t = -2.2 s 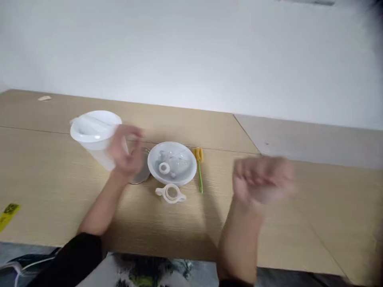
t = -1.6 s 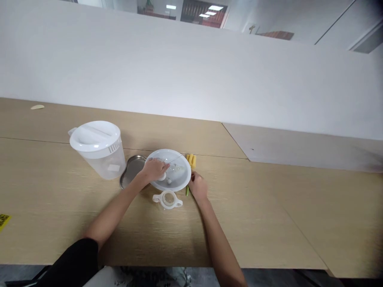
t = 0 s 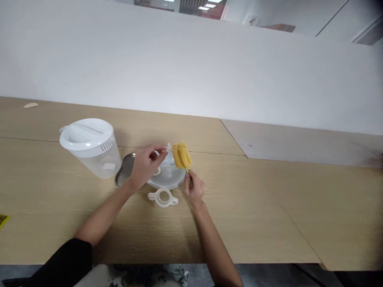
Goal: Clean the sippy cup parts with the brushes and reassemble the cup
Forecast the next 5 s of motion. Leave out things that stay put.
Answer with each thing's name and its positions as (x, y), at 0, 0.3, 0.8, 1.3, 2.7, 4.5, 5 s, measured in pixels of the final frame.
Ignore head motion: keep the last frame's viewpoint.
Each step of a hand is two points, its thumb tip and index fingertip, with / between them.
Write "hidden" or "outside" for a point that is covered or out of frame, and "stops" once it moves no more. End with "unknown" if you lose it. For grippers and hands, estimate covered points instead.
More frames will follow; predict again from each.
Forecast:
yellow sponge brush with green handle: (184, 162) (185, 163) (183, 161) (181, 168) (177, 176) (178, 171) (177, 170)
clear spout with weighted straw: (168, 150) (171, 161) (169, 151) (167, 150) (164, 168) (130, 173) (132, 175)
left hand: (166, 153)/(166, 151) (171, 156)/(170, 161) (167, 153)/(165, 152) (161, 150)/(161, 154) (162, 166)/(160, 168) (137, 164)/(137, 165) (136, 166)/(135, 166)
right hand: (187, 176)/(184, 171) (187, 177)/(185, 170) (186, 174)/(183, 170) (187, 180)/(183, 175) (188, 185)/(184, 177) (189, 181)/(184, 175) (188, 181)/(184, 175)

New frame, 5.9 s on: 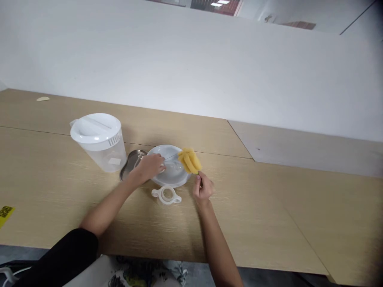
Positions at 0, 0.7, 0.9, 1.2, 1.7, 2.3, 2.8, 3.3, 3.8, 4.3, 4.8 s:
yellow sponge brush with green handle: (193, 165) (189, 165) (182, 168) (185, 167) (189, 171) (192, 174) (191, 181) (184, 171) (187, 163) (185, 160) (182, 161)
clear plastic cup: (172, 162) (167, 152) (167, 144) (178, 157) (184, 167) (190, 173) (188, 179) (177, 169) (163, 156) stops
left hand: (165, 166)/(162, 162) (166, 159)/(164, 151) (167, 151)/(166, 148) (179, 165)/(176, 154) (186, 179)/(187, 157) (189, 183)/(197, 165) (184, 185)/(193, 173) (176, 177)/(175, 162) (165, 162)/(166, 147) (163, 162)/(163, 148) (162, 160)/(161, 147)
right hand: (197, 177)/(195, 172) (195, 177)/(192, 172) (191, 178)/(188, 173) (193, 177)/(189, 173) (193, 178)/(189, 174) (189, 179)/(188, 173) (191, 181)/(191, 172) (191, 178)/(189, 170) (194, 173)/(193, 165) (195, 170)/(192, 165) (195, 173)/(190, 168)

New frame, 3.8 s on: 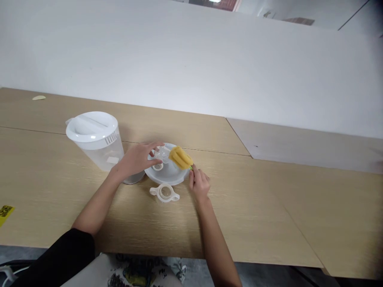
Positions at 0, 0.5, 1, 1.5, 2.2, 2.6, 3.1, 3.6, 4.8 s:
clear plastic cup: (161, 154) (160, 154) (160, 153) (157, 149) (163, 154) (162, 154) (137, 159) (138, 159) (138, 162)
left hand: (163, 160)/(164, 145) (161, 160)/(161, 146) (160, 158)/(159, 145) (155, 152)/(156, 139) (160, 158)/(163, 142) (160, 158)/(163, 143) (133, 158)/(139, 155) (138, 161)/(139, 159) (163, 171)/(160, 165)
right hand: (192, 171)/(191, 163) (193, 168)/(190, 163) (193, 170)/(188, 166) (193, 169)/(189, 166) (195, 169)/(193, 170) (194, 170)/(192, 170) (194, 170)/(194, 169) (194, 168)/(193, 168) (195, 170)/(196, 170)

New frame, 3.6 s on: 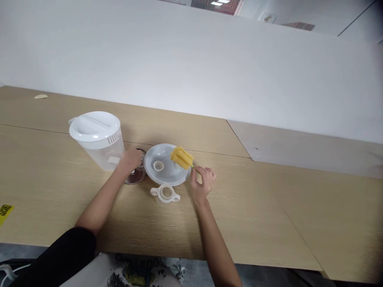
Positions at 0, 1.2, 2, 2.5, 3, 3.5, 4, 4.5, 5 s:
yellow sponge brush with green handle: (186, 160) (190, 166) (183, 162) (182, 167) (187, 179) (188, 177) (185, 168) (184, 162) (185, 161)
white screw collar ring: (158, 166) (161, 166) (162, 157) (172, 161) (189, 179) (189, 176) (184, 166) (175, 150) (172, 149)
left hand: (139, 161)/(140, 159) (163, 172)/(160, 165) (160, 164)/(169, 149) (170, 170)/(176, 152) (188, 189)/(195, 174) (188, 184)/(198, 172) (186, 175)/(188, 159) (174, 150)/(171, 142) (171, 152)/(172, 143)
right hand: (194, 170)/(193, 169) (196, 171)/(196, 171) (193, 171)/(192, 170) (189, 175)/(187, 172) (188, 177)/(189, 170) (185, 178)/(191, 168) (190, 175)/(188, 167) stops

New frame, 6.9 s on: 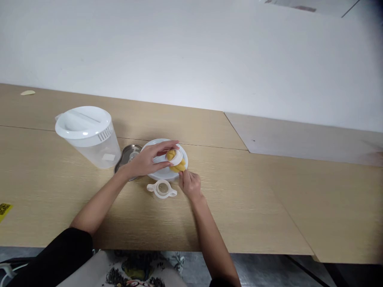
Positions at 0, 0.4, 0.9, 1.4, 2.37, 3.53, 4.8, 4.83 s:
yellow sponge brush with green handle: (178, 164) (178, 161) (182, 157) (188, 158) (183, 157) (185, 156) stops
white screw collar ring: (175, 156) (172, 155) (162, 140) (161, 150) (159, 160) (131, 159) (131, 170) (131, 170)
left hand: (172, 165)/(180, 143) (171, 162)/(174, 136) (161, 139)/(158, 129) (167, 154)/(167, 146) (160, 162)/(161, 157) (131, 162)/(133, 159) unknown
right hand: (181, 172)/(178, 173) (181, 169)/(179, 168) (185, 166)/(183, 164) (189, 167)/(185, 168) (188, 165)/(187, 160) (190, 164)/(188, 160) stops

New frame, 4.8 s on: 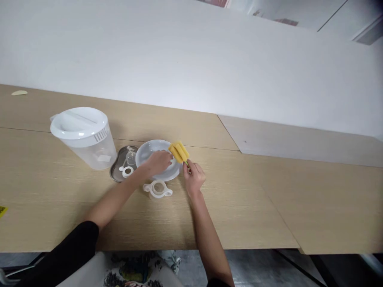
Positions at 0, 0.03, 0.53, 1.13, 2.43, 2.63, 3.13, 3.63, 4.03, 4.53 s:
small translucent valve piece: (171, 161) (171, 161) (168, 150) (141, 145) hidden hidden hidden hidden hidden hidden

